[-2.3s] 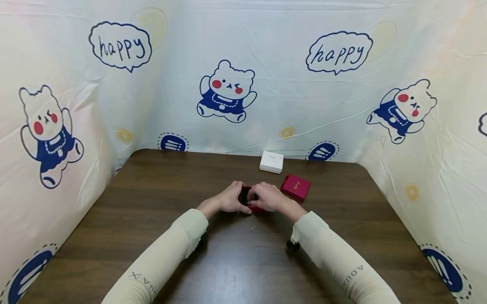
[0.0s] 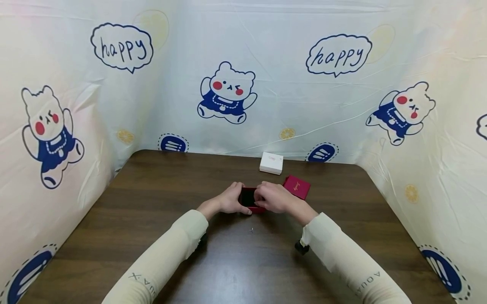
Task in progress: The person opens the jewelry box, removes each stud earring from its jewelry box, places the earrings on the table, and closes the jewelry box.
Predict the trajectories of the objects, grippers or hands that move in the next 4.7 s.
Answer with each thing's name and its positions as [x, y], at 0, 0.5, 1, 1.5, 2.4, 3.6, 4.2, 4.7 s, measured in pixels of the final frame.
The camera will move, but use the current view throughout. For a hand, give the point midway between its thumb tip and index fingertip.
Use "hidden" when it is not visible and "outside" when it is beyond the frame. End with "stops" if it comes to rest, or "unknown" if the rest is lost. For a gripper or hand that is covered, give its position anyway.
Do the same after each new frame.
right hand: [250, 205] [250, 208] [252, 210] [251, 222] [249, 227] [254, 207] [270, 194] [280, 191]

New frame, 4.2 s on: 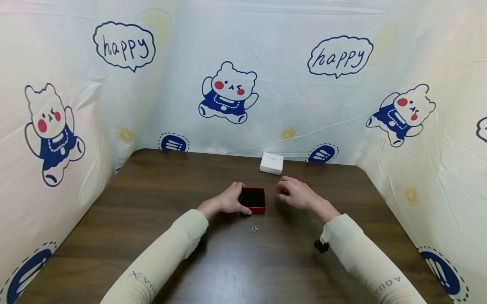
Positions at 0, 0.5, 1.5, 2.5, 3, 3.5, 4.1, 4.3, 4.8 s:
red box lid with gold lettering: [301, 182] [301, 182] [296, 187] [289, 188] [283, 187] [280, 188] [271, 191] [269, 192] [261, 194]
right hand: [270, 195] [280, 192] [286, 189] [279, 188] [272, 189] [269, 190] [261, 194] [259, 195] [251, 197]

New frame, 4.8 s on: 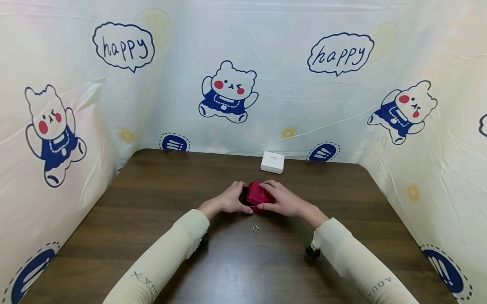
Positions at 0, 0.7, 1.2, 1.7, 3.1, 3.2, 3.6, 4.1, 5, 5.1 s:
red box lid with gold lettering: [260, 193] [255, 194] [255, 194] [255, 194] [254, 196] [254, 196] [254, 196] [255, 196] [252, 192] [250, 190]

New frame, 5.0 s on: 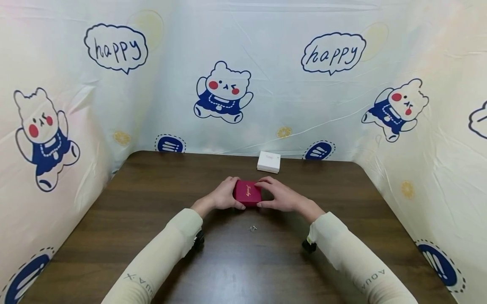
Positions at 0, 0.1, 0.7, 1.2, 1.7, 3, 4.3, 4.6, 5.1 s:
red jewelry box base: [249, 204] [248, 203] [233, 187] [220, 179] [215, 177] [210, 178] [215, 177] stops
red box lid with gold lettering: [248, 192] [247, 190] [233, 176] [217, 172] [212, 170] stops
white jewelry box base: [268, 170] [268, 170] [268, 170] [268, 170] [268, 170] [267, 168] [255, 179] [254, 183] [253, 193]
white box lid: [269, 160] [269, 160] [269, 160] [269, 160] [269, 160] [268, 160] [257, 169] [255, 172] [253, 180]
left hand: [236, 193] [234, 191] [221, 179] [205, 176] [200, 176] [196, 177] [209, 166] [224, 172] [237, 181]
right hand: [249, 195] [250, 194] [262, 192] [266, 189] [269, 174] [267, 162] [257, 172] [255, 175] [252, 183]

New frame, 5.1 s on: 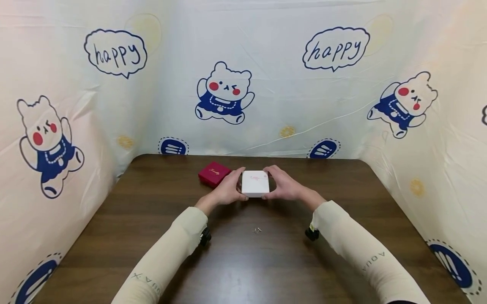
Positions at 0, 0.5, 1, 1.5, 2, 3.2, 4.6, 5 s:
white jewelry box base: [256, 194] [258, 204] stops
white box lid: [256, 182] [258, 191] [258, 192] [259, 192] [259, 192] [258, 191] [260, 188] [262, 190]
left hand: [240, 182] [241, 192] [241, 194] [242, 194] [242, 194] [242, 193] [244, 197] [245, 197]
right hand: [255, 184] [257, 193] [253, 195] [252, 195] [252, 195] [252, 194] [255, 192] [256, 193]

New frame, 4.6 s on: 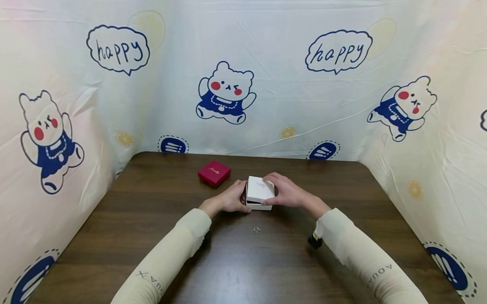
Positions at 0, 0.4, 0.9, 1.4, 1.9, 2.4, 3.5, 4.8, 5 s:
white box lid: [260, 188] [262, 190] [268, 189] [274, 189] [278, 188] [285, 188] [299, 188] stops
right hand: [255, 192] [256, 193] [261, 192] [267, 192] [271, 192] [277, 191] [293, 191] [289, 193] [285, 194]

